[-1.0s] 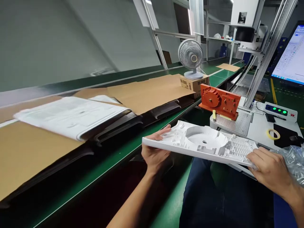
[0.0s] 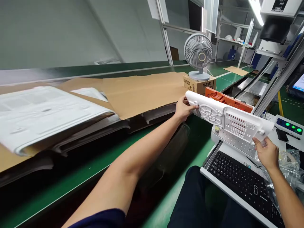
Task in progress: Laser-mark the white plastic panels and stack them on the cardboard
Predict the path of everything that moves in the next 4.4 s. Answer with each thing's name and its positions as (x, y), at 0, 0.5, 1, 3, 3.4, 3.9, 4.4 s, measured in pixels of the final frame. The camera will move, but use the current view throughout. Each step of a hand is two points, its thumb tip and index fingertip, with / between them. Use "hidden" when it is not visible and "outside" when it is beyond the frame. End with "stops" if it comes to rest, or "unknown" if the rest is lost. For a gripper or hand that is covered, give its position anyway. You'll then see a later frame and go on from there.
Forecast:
white plastic panel: (228, 119) (226, 112) stops
clear plastic bag: (285, 174) (285, 174) (285, 174) (285, 174) (285, 174) outside (237, 224)
left hand: (200, 107)/(190, 97) (204, 101)/(196, 91) (205, 99)/(198, 89) (202, 192)/(201, 186) (218, 223)/(216, 217) outside outside
right hand: (253, 137)/(256, 139) (243, 126)/(246, 130) (244, 124)/(246, 128) (260, 218)/(257, 211) (252, 203)/(254, 201) outside outside

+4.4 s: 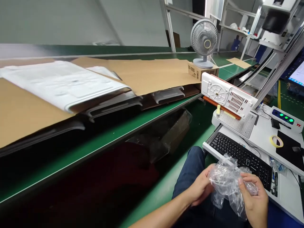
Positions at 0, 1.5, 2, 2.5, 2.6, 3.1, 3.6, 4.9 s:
clear plastic bag: (229, 185) hidden hidden (251, 197) (254, 201) (252, 209) (247, 181) (240, 118)

